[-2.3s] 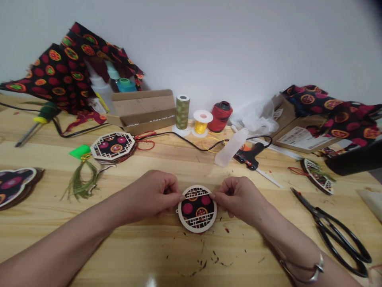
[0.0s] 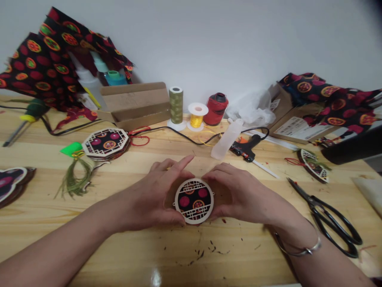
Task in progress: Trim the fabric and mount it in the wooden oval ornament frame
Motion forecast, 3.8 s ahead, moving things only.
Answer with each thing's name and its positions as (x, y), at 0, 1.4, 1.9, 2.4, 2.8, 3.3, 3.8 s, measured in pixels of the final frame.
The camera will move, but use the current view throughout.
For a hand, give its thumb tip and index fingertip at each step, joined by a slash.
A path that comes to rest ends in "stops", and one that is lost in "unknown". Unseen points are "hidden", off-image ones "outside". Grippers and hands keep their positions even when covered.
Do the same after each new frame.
right hand: (208, 217)/(203, 186) (200, 220)/(192, 184) (200, 219)/(192, 185) (202, 222)/(192, 179) (199, 228)/(189, 176) (198, 225)/(189, 181) (198, 224)/(193, 186)

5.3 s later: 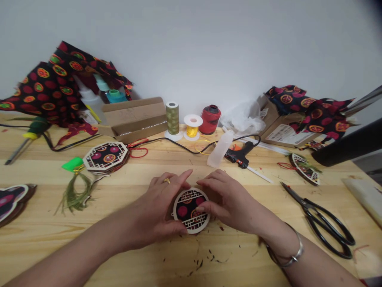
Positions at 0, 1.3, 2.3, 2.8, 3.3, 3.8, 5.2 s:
round wooden lattice ornament frame with fabric: (192, 210) (187, 215) (184, 216) (184, 216) (187, 213) (189, 213) (192, 210)
translucent plastic glue bottle: (220, 149) (193, 137) (148, 124) (142, 121) (146, 121) (149, 121) (149, 121)
left hand: (187, 225)/(194, 172) (186, 218)/(193, 177) (187, 225)/(192, 189) (187, 223)/(193, 186) (186, 213)/(191, 184) (184, 221)/(192, 173) (188, 231)/(193, 195)
right hand: (198, 207)/(197, 189) (189, 140)/(196, 141) (146, 127)/(149, 126) (139, 124)/(144, 123) (145, 125)/(152, 126) (201, 191)/(201, 177) (196, 233)/(194, 195)

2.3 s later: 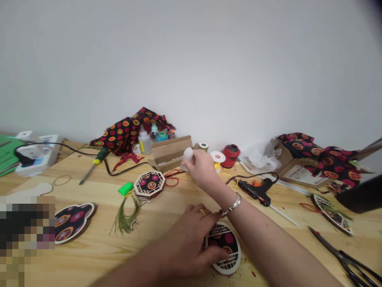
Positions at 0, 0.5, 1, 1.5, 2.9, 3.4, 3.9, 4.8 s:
left hand: (228, 258)/(225, 222) (228, 255)/(226, 218) (225, 245)/(224, 216) (222, 254)/(225, 205) (224, 268)/(224, 229) stops
right hand: (185, 160)/(187, 160) (180, 158)/(183, 157) (184, 159)/(188, 159) (235, 224)/(234, 210) (234, 270)/(225, 228) (234, 270)/(226, 231) (234, 272)/(225, 231) (237, 259)/(231, 224)

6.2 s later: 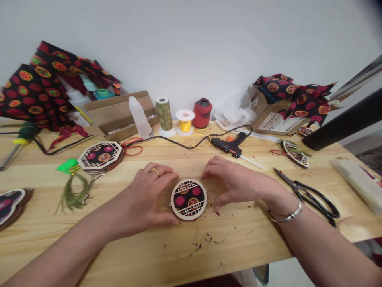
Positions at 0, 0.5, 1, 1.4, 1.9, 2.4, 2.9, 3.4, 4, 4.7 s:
left hand: (181, 218)/(180, 180) (182, 214)/(182, 169) (182, 214)/(183, 171) (183, 215)/(180, 183) (183, 215)/(180, 185) (184, 213)/(179, 191) (184, 211)/(182, 171) (188, 216)/(188, 182) stops
right hand: (213, 214)/(202, 181) (216, 184)/(212, 183) (223, 240)/(214, 216) (215, 257)/(208, 212) (216, 258)/(209, 212) (215, 259)/(208, 212) (210, 223)/(204, 192) (191, 218)/(188, 186) (191, 217)/(188, 184) (192, 220)/(189, 182)

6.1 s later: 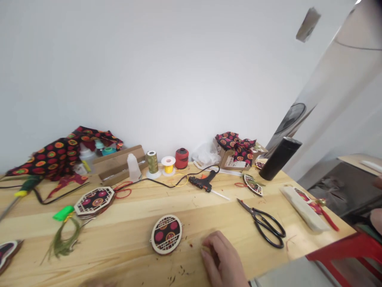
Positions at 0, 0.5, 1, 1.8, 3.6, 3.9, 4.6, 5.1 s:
olive green thread spool: (152, 163) (152, 163) (152, 163) (155, 150) (171, 186) (170, 185) (147, 188) (147, 188)
right hand: (208, 250)/(205, 253) (196, 215)/(201, 231) (162, 159)/(158, 150) (159, 142)/(159, 135) (174, 179)/(170, 172) (172, 180)/(170, 167) (157, 187)/(163, 196) (171, 160)/(174, 168)

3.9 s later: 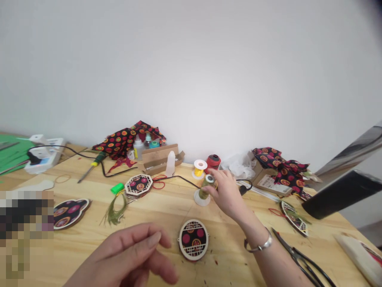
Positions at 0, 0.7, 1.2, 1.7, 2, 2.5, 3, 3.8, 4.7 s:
right hand: (207, 184)/(206, 170) (203, 190)/(207, 200) (221, 167)/(221, 175) (224, 162)/(225, 171) (209, 170)/(213, 182) (199, 173)/(203, 185) (191, 180)/(191, 184) (200, 163)/(201, 168) (207, 157)/(208, 164)

